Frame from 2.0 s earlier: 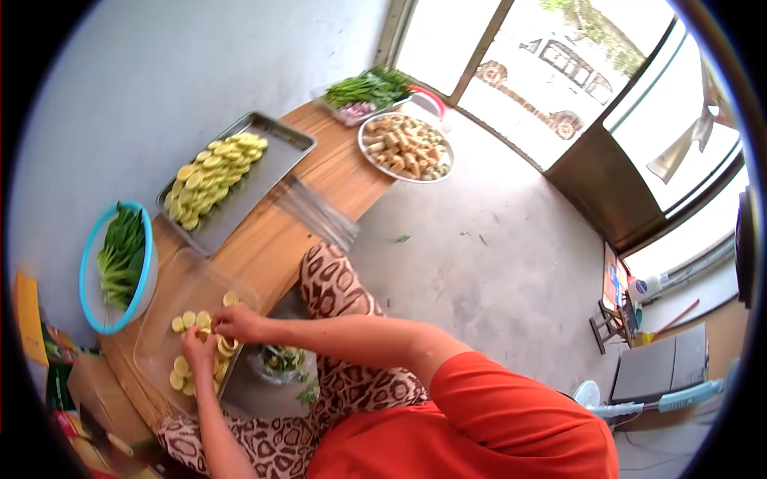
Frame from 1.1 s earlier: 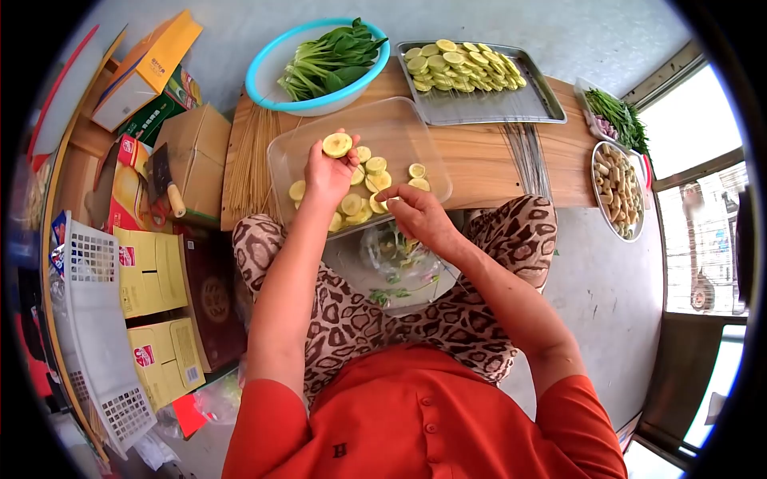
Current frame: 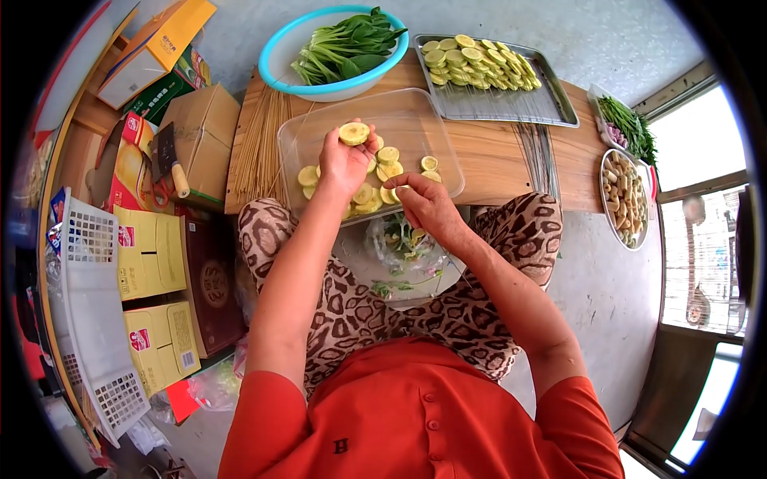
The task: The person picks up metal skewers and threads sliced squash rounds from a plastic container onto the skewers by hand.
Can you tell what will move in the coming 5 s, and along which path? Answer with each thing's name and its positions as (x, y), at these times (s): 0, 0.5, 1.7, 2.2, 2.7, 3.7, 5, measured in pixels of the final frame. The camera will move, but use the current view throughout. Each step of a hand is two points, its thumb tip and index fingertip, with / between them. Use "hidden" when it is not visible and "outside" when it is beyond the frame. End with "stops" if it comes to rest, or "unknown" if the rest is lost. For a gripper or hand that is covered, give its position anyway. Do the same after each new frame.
thin metal skewer: (387, 181) (388, 181) (389, 174) (392, 167) (425, 148) (467, 141) (408, 270)
yellow squash slice: (354, 133) (356, 133) (371, 138) (380, 140) (420, 125) (468, 113) (388, 233)
yellow squash slice: (389, 170) (389, 170) (389, 170) (389, 170) (389, 170) (411, 169) (345, 196)
left hand: (339, 128)/(359, 121) (345, 127)/(363, 121) (358, 131)/(381, 126) (363, 131)/(389, 126) (330, 124)/(339, 122) (390, 172)/(407, 158) (351, 201)/(350, 165)
right hand: (401, 191)/(387, 190) (400, 189)/(388, 189) (396, 177)/(385, 178) (395, 165)/(385, 168) (430, 151)/(418, 151) (470, 144)/(457, 136) (418, 280)/(399, 266)

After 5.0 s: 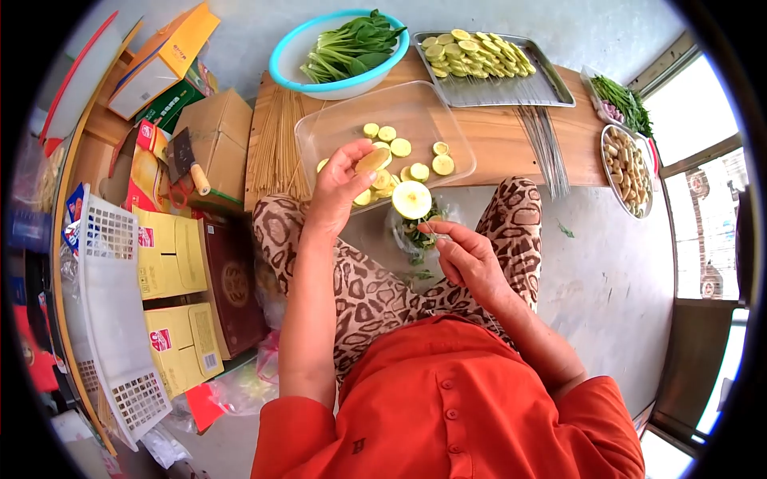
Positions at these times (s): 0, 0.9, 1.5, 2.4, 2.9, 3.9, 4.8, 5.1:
thin metal skewer: (433, 234) (442, 227) (420, 238) (414, 238) (409, 229) (399, 235) (396, 231) (395, 229)
yellow squash slice: (411, 200) (421, 195) (395, 203) (388, 200) (385, 191) (372, 192) stops
yellow squash slice: (372, 160) (385, 146) (364, 152) (354, 158) (359, 160) (346, 157) stops
left hand: (374, 173)/(370, 144) (371, 156)/(373, 132) (343, 150)/(368, 136) (337, 155)/(357, 144) (344, 156)/(365, 145) (329, 152)/(357, 137) stops
right hand: (443, 242)/(424, 231) (451, 236)/(431, 226) (424, 242)/(406, 233) (416, 239)/(398, 231) (411, 230)/(395, 222) (407, 245)/(396, 248) (398, 235)/(388, 238) unknown

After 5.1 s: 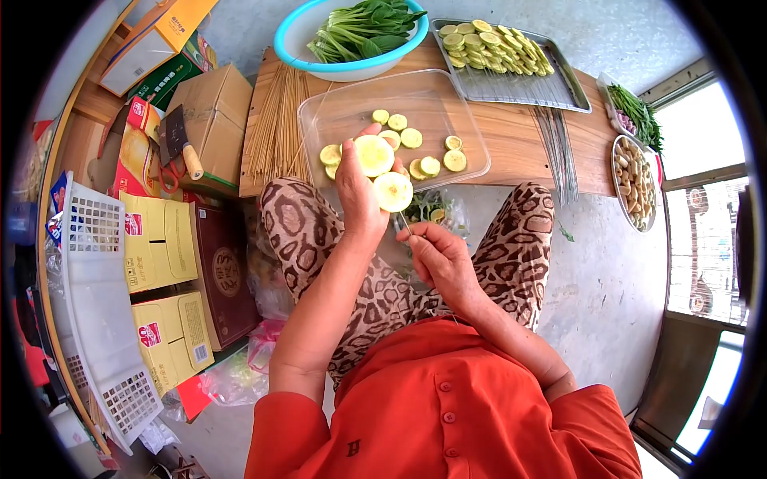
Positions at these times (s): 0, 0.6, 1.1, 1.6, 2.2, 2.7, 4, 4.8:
thin metal skewer: (412, 234) (412, 230) (411, 227) (422, 218) (531, 99) (521, 60) hidden hidden
yellow squash slice: (392, 192) (395, 193) (398, 194) (387, 174) (513, 65) (511, 38) hidden hidden
yellow squash slice: (372, 156) (375, 156) (376, 158) (361, 147) (500, 44) (500, 25) hidden hidden
thin metal skewer: hidden hidden hidden hidden hidden hidden (565, 165) (469, 220)
left hand: (345, 142)/(378, 128) (349, 143)/(381, 129) (348, 144)/(381, 130) (331, 143)/(359, 131) (368, 136)/(387, 136) (368, 136)/(394, 137) (391, 143)/(407, 146) (448, 179)/(454, 183)

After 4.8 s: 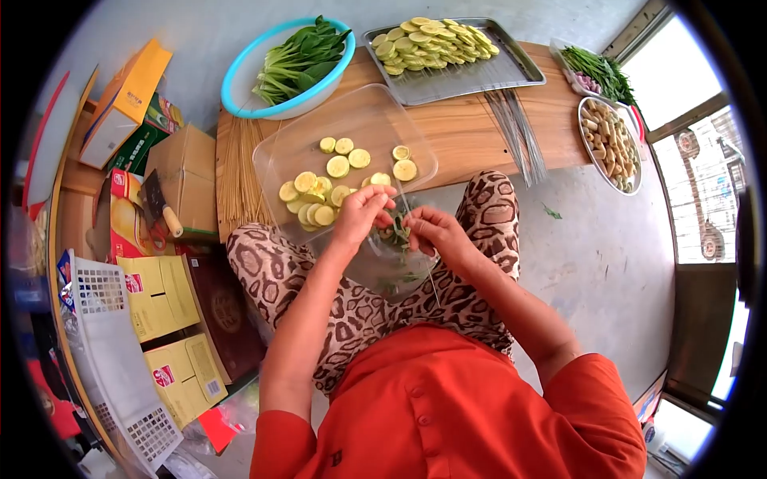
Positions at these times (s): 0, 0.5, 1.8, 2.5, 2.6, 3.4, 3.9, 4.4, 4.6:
thin metal skewer: (413, 230) (446, 219) (368, 242) (370, 244) (369, 245) (366, 244) (364, 244) (367, 250) (366, 250)
yellow squash slice: (405, 170) (408, 171) (311, 169) (313, 170) (313, 170) (313, 171) (316, 174) (310, 175) (309, 176)
left hand: (385, 194)/(394, 196) (395, 178)/(414, 162) (284, 166)/(321, 150) (287, 166)/(322, 152) (285, 167)/(321, 154) (287, 167)/(323, 153) (291, 172)/(321, 157) stops
right hand: (412, 221)/(407, 226) (447, 211)/(439, 214) (373, 247)/(360, 248) stops

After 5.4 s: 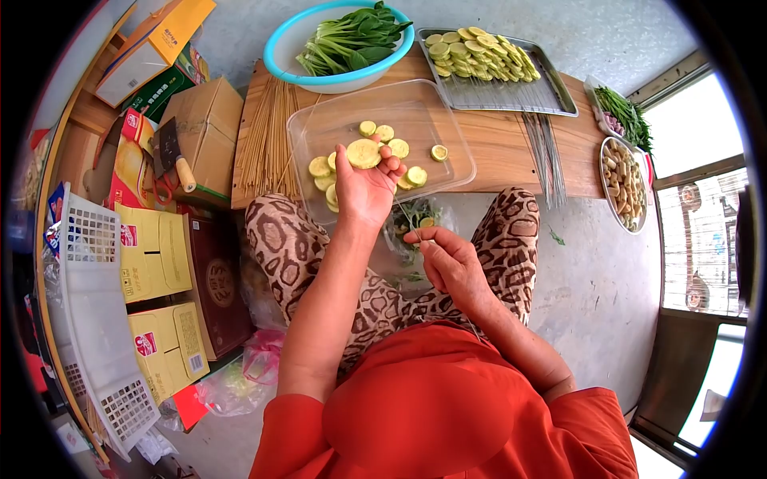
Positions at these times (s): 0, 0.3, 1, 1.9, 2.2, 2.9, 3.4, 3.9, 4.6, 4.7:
thin metal skewer: (421, 238) (420, 239) (421, 230) (451, 235) (464, 237) (458, 232) (459, 240) (450, 238) hidden hidden
yellow squash slice: (364, 154) (365, 154) (383, 161) (429, 158) (446, 160) (446, 199) (447, 212) (428, 204) hidden hidden
right hand: (426, 243)/(410, 241) (426, 242)/(409, 241) (426, 229)/(408, 229) (448, 198)/(434, 198) (461, 201)/(447, 200) (462, 232)/(448, 231) (463, 242)/(449, 241) (454, 241)/(437, 240) unknown

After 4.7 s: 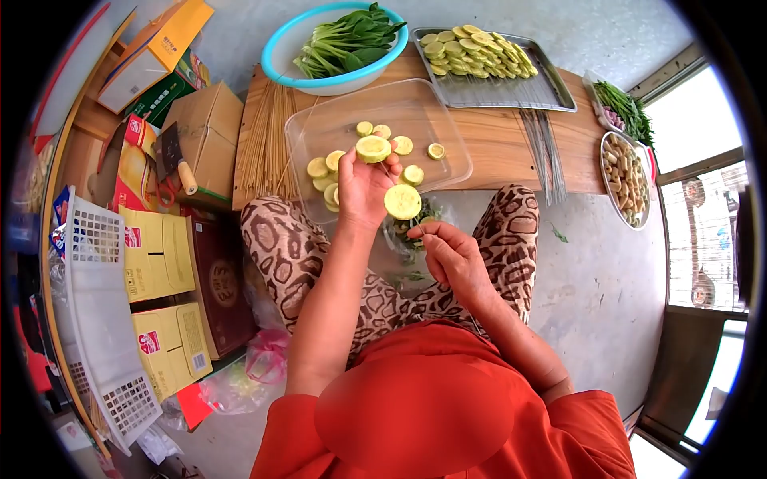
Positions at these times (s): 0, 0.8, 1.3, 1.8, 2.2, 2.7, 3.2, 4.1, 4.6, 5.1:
thin metal skewer: hidden (424, 234) (426, 226) (420, 237) (420, 235) (417, 228) (416, 230) (524, 95) (511, 66) hidden
yellow squash slice: hidden (402, 201) (406, 190) (396, 195) (396, 196) (405, 203) (379, 186) (499, 51) (496, 42) hidden
yellow squash slice: (373, 148) (375, 149) (392, 156) (382, 164) (382, 165) (392, 169) (360, 159) (490, 37) (490, 31) hidden
left hand: (355, 147)/(383, 135) (354, 146)/(383, 133) (372, 152)/(400, 141) (362, 158)/(393, 145) (365, 156)/(395, 147) (372, 161)/(404, 151) (329, 155)/(368, 138) (365, 155)/(394, 154) (372, 156)/(399, 155) (388, 162)/(412, 163)

